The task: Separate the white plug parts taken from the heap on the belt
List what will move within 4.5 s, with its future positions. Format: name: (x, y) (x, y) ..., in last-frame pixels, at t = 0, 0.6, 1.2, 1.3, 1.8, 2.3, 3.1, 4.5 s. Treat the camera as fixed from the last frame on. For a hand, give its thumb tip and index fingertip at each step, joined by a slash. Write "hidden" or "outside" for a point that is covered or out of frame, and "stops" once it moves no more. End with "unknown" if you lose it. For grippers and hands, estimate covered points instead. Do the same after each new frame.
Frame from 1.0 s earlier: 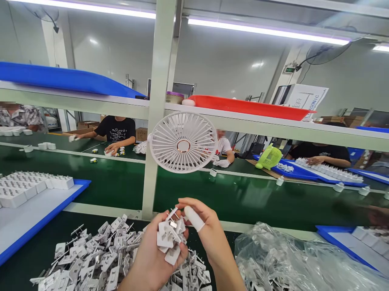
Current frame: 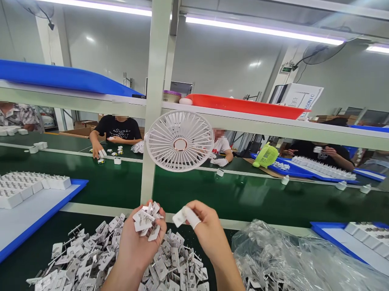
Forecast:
handful of white plug parts: (148, 221) (162, 228) (166, 232) (165, 231) (164, 229) (143, 218) (160, 227) (138, 216)
white plug part: hidden hidden hidden hidden (183, 206) (177, 212) hidden hidden
left hand: (147, 207)/(148, 202) (160, 208)/(164, 209) (165, 212)/(167, 214) (165, 212)/(166, 213) (165, 211)/(169, 209) (144, 204)/(146, 199) (160, 207)/(162, 208) (136, 200)/(139, 196)
right hand: (183, 209)/(182, 218) (179, 210)/(171, 209) (179, 218)/(171, 212) (177, 215)/(172, 209) (191, 207)/(191, 200) (183, 210)/(180, 206) (172, 220)/(164, 209) (169, 228)/(159, 223)

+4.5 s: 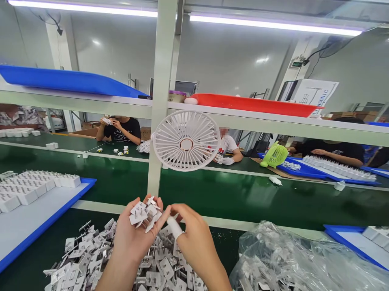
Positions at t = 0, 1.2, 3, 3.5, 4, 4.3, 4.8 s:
handful of white plug parts: (145, 214) (138, 213) (162, 209) (160, 221) (157, 219) (155, 218) (152, 217)
white plug part: hidden hidden hidden (183, 200) (177, 210) (177, 212) hidden
left hand: (143, 199)/(146, 195) (137, 201)/(137, 195) (161, 193)/(165, 193) (169, 199)/(174, 202) (171, 213)/(172, 228) (159, 203)/(159, 219) (157, 195)/(162, 205)
right hand: (176, 227)/(166, 222) (179, 224)/(181, 232) unknown

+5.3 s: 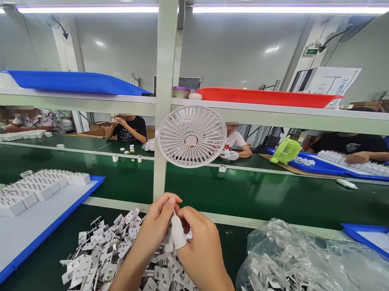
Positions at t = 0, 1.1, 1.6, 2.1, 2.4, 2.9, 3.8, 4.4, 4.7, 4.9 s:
handful of white plug parts: (170, 234) hidden (164, 224) (164, 228) (160, 225) (160, 223) hidden hidden hidden hidden
white plug part: hidden hidden hidden hidden hidden hidden (175, 212) (184, 218) (182, 213) (178, 212)
white plug part: hidden hidden hidden hidden hidden hidden (157, 204) (162, 215) (165, 211) (162, 212)
left hand: (175, 195)/(181, 202) (161, 193)/(166, 204) (169, 197)/(180, 201) (161, 195)/(177, 193) (158, 191)/(175, 193) (161, 192)/(175, 192) (161, 192)/(168, 202) (163, 202)/(169, 209) (165, 199)/(163, 208) (159, 202)/(160, 211)
right hand: (177, 216)/(176, 229) (191, 231)/(188, 239) (176, 214)/(172, 212) (169, 231)/(161, 219) (178, 221)/(175, 216) (187, 228)/(180, 231) (177, 218)/(179, 208) (187, 221)/(189, 208) (185, 216)/(187, 205) (180, 216)/(178, 209)

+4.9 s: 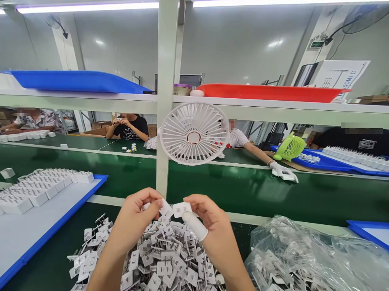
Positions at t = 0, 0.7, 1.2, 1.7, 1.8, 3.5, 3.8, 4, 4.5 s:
white plug part: (165, 209) (162, 212) (180, 209) (193, 205) (193, 206) hidden hidden hidden hidden
left hand: (163, 200)/(163, 209) (157, 187)/(176, 198) (176, 207)/(182, 188) (180, 214)/(190, 198) (180, 213)/(189, 197) unknown
right hand: (184, 214)/(182, 206) (175, 218)/(175, 202) (183, 214)/(179, 201) (197, 204)/(189, 200) (196, 205)/(189, 201) (247, 260)/(250, 251) (250, 248)/(253, 243) unknown

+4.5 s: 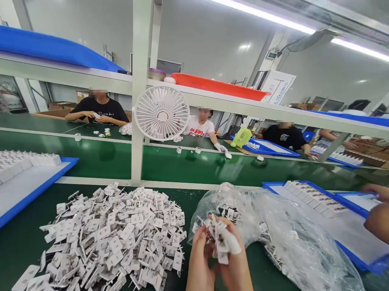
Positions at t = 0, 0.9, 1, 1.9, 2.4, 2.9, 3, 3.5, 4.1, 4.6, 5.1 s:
handful of white plug parts: (218, 237) (129, 208) (129, 207) (86, 210) (77, 213) (68, 216) (60, 221) (51, 236) (48, 243) (52, 244) (45, 249)
white plug part: hidden hidden hidden hidden hidden hidden hidden (82, 211) (83, 209) (87, 217) (83, 220)
left hand: (204, 230)/(207, 226) (128, 197)/(136, 197) (127, 196)/(135, 195) (84, 200)/(89, 189) unknown
right hand: (218, 224)/(215, 218) (134, 207)/(126, 196) (134, 206)/(124, 194) (94, 217)/(84, 199) (84, 205)/(83, 205) (89, 194)/(88, 184) (89, 195)/(86, 180) (78, 215)/(76, 208) (84, 208)/(80, 198) (92, 220)/(75, 210) (91, 221)/(74, 214)

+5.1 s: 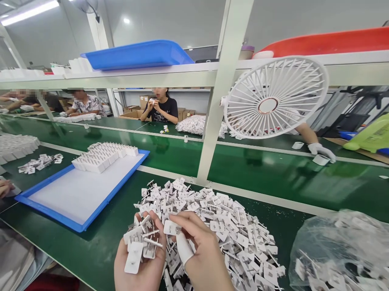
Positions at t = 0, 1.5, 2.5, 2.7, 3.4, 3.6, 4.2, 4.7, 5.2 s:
handful of white plug parts: (142, 242) (146, 242) (155, 237) (153, 239) (155, 240) (155, 240) (153, 244) (160, 242) (156, 243)
white plug part: hidden hidden (171, 232) (175, 216) hidden hidden hidden hidden hidden
white plug part: hidden hidden hidden hidden hidden (165, 212) (174, 206) hidden hidden
left hand: (138, 230)/(135, 215) (153, 227)/(161, 224) (151, 229)/(155, 214) (148, 230)/(150, 216) (151, 226)/(152, 214) (149, 228)/(154, 214) (148, 230)/(150, 220) (155, 223)/(157, 214) (148, 224)/(151, 212)
right hand: (179, 231)/(164, 219) (157, 262)/(151, 253) (180, 243)/(186, 212) (181, 222)/(184, 195) (170, 222)/(161, 226) (173, 207)/(167, 211) (182, 205)/(172, 201) (168, 220)/(167, 226) (171, 204)/(170, 211)

